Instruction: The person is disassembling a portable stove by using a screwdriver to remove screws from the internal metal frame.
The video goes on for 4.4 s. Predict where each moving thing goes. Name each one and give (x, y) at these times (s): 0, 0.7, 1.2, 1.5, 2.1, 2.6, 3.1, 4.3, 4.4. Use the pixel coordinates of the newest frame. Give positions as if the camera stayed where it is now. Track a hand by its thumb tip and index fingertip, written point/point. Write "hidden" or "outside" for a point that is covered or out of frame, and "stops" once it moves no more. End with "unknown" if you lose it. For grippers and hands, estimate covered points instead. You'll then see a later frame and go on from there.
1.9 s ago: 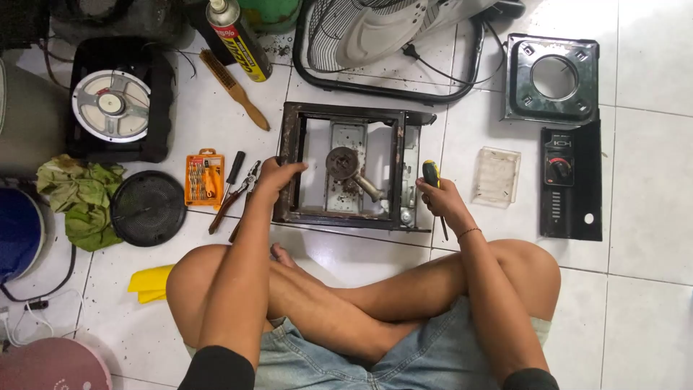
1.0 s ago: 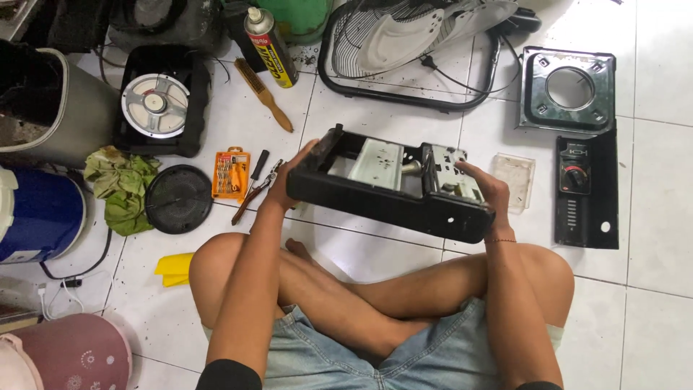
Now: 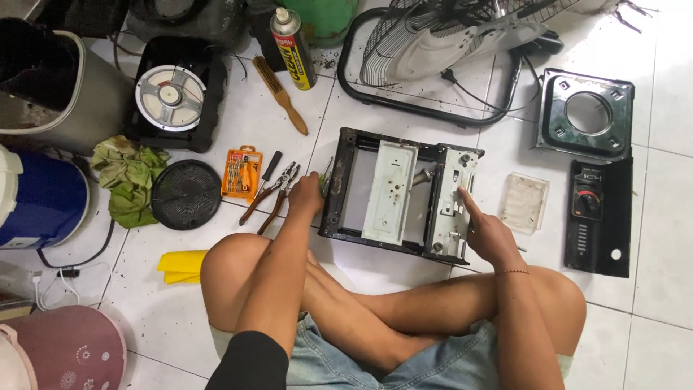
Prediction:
yellow and black screwdriver: hidden (485, 230) (476, 211) (460, 212) (478, 226) (464, 233) (461, 241) (446, 232) (444, 234)
green-handled screwdriver: (325, 179) (291, 194) (266, 206) stops
left hand: (315, 198)/(314, 185) (269, 193)/(267, 183) (315, 192)/(305, 186) (339, 201)/(322, 169) (334, 206)/(319, 174) (341, 201)/(321, 171) (339, 195)/(321, 168) (411, 225)/(425, 197) (433, 252)/(450, 224)
right hand: (475, 235)/(463, 191) (480, 242)/(478, 213) (461, 221)/(472, 220) (444, 219)/(457, 222) (477, 226)/(521, 209) (461, 231)/(494, 212) (452, 240)/(468, 224) (475, 228)/(441, 219) (468, 228)/(440, 222)

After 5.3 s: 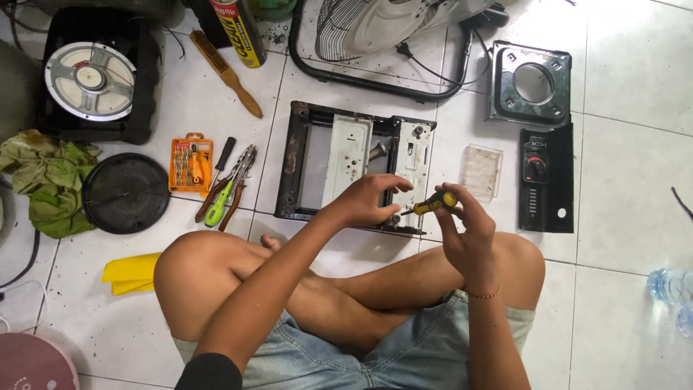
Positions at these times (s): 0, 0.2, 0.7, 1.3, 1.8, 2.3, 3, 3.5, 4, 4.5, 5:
yellow and black screwdriver: (427, 206) (424, 210) (425, 218) (425, 220) (423, 216) (420, 212) (414, 212) (415, 218) (412, 217) (423, 224) (417, 219)
left hand: (396, 207)/(412, 188) (395, 214)/(409, 198) (396, 227)/(397, 220) (393, 225)/(399, 218) (393, 224)/(399, 219) (394, 224)/(397, 220) (413, 224)/(407, 217) (406, 230)/(403, 229) (413, 227)/(407, 221) (417, 226)/(404, 222) (412, 229)/(410, 218)
right hand: (439, 206)/(446, 184) (434, 209)/(441, 189) (411, 214)/(443, 213) (417, 215)/(446, 210) (441, 224)/(430, 204) (440, 213)/(418, 200) (432, 214)/(415, 200) (412, 216)/(405, 206) (402, 220)/(412, 204) (414, 215)/(427, 197) (406, 217)/(425, 199)

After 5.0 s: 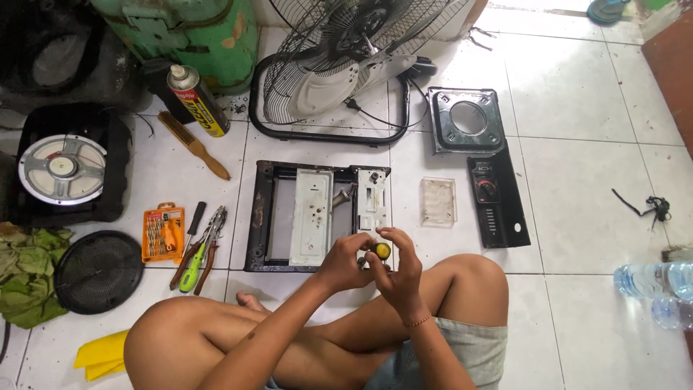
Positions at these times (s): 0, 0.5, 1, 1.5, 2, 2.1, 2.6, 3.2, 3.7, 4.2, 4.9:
yellow and black screwdriver: (378, 251) (386, 257) (388, 238) (385, 239) (387, 239) (385, 236) (384, 235) (386, 235) (418, 226) (376, 229) (481, 201)
small black rubber foot: hidden hidden (368, 255) (366, 255) (367, 255) (367, 255) (368, 255) (366, 255) (364, 246) (359, 234) hidden
left hand: (380, 262)/(376, 252) (384, 269)/(374, 247) (355, 271)/(351, 260) (361, 261)/(372, 251) (362, 260)/(372, 253) (362, 261)/(370, 252) (363, 260)/(370, 253) (364, 259)/(368, 252) (364, 251)/(368, 241) (360, 239)/(360, 232) (339, 293)/(328, 266)
right hand: (368, 251)/(381, 232) (372, 256)/(392, 242) (393, 234)/(402, 223) (400, 234)/(386, 219) (393, 238)/(395, 223) (402, 233)/(386, 216) (384, 239)/(391, 222) (384, 235)/(390, 218) (406, 224)/(410, 206) (360, 239)/(361, 233) (468, 213)/(471, 210)

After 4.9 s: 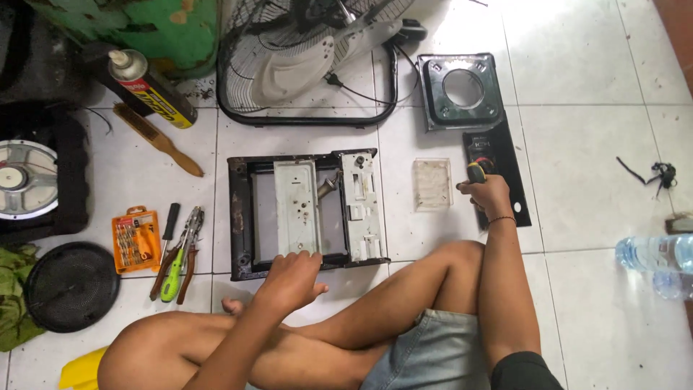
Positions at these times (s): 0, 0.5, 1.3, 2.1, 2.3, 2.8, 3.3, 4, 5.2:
yellow and black screwdriver: (476, 175) (450, 170) (467, 170) (454, 157) (455, 156) (469, 163) (404, 235) (237, 256) (216, 269)
clear plastic tray: (432, 184) (430, 179) (417, 173) stops
left hand: (325, 290)/(312, 262) (331, 285)/(321, 256) (331, 288)/(323, 259) (330, 290)/(323, 265) (329, 289)/(320, 265) (330, 270)/(322, 257) (353, 272)/(344, 263) (232, 271)/(237, 253) (245, 266)/(242, 261)
right hand: (462, 189)/(466, 186) (441, 181)/(447, 179) (452, 181)/(456, 178) (445, 161)/(455, 157) (444, 160)/(453, 157) (461, 148)/(466, 148) (400, 229)/(434, 204) (235, 254)/(247, 231) (213, 276)/(204, 261)

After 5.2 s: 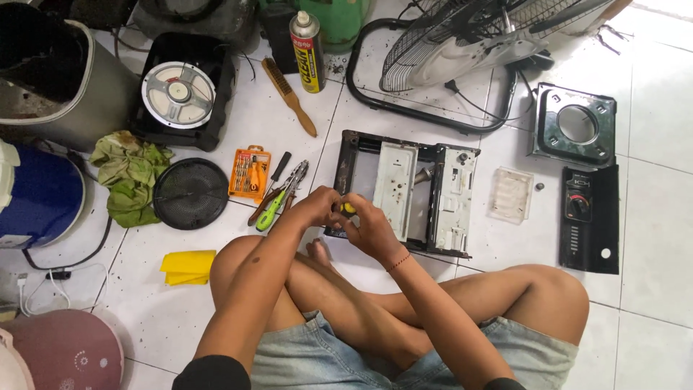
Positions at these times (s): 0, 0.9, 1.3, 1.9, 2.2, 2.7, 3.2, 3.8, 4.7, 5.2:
left hand: (338, 226)/(337, 221) (340, 222)/(340, 215) (331, 231)/(334, 219) (335, 229)/(338, 214) (337, 226)/(335, 218) (335, 232)/(339, 216) (336, 231)/(339, 214) (337, 232)/(340, 215) (338, 231)/(340, 209) (341, 232)/(342, 205)
right hand: (338, 215)/(344, 198) (332, 208)/(342, 201) (342, 228)/(336, 212) (343, 206)/(350, 210) (340, 212)/(353, 219) (341, 213)/(345, 211) (338, 207)/(343, 208) (340, 207)/(347, 210) (343, 204)/(350, 210) (330, 204)/(334, 207)

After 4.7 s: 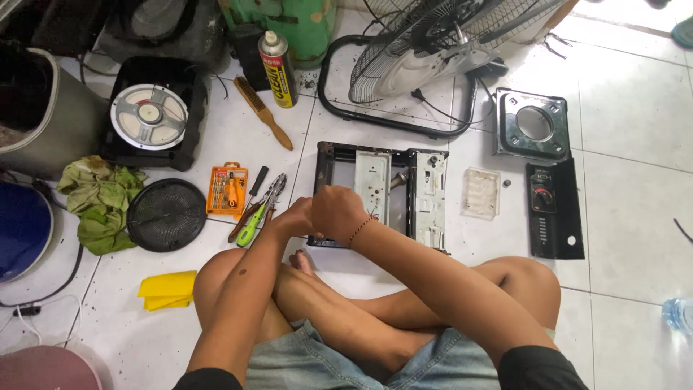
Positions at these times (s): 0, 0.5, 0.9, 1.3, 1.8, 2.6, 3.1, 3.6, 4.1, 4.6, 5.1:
yellow and black screwdriver: hidden hidden hidden hidden hidden (341, 216) (365, 276) (367, 263) (340, 212) (332, 210) (322, 215)
left hand: (323, 238)/(323, 216) (325, 239)/(325, 213) (326, 240)/(323, 210) (326, 239)/(323, 207) (327, 238)/(321, 202) (316, 233)/(318, 224) stops
right hand: (326, 209)/(333, 214) (313, 211)/(317, 213) (314, 210)/(320, 212) (329, 205)/(333, 210) (318, 213)/(323, 215) (347, 222)/(360, 219) (372, 283)/(383, 275) (369, 269)/(372, 246) (338, 215)/(346, 189) (328, 216)/(333, 192) (315, 218)/(312, 197)

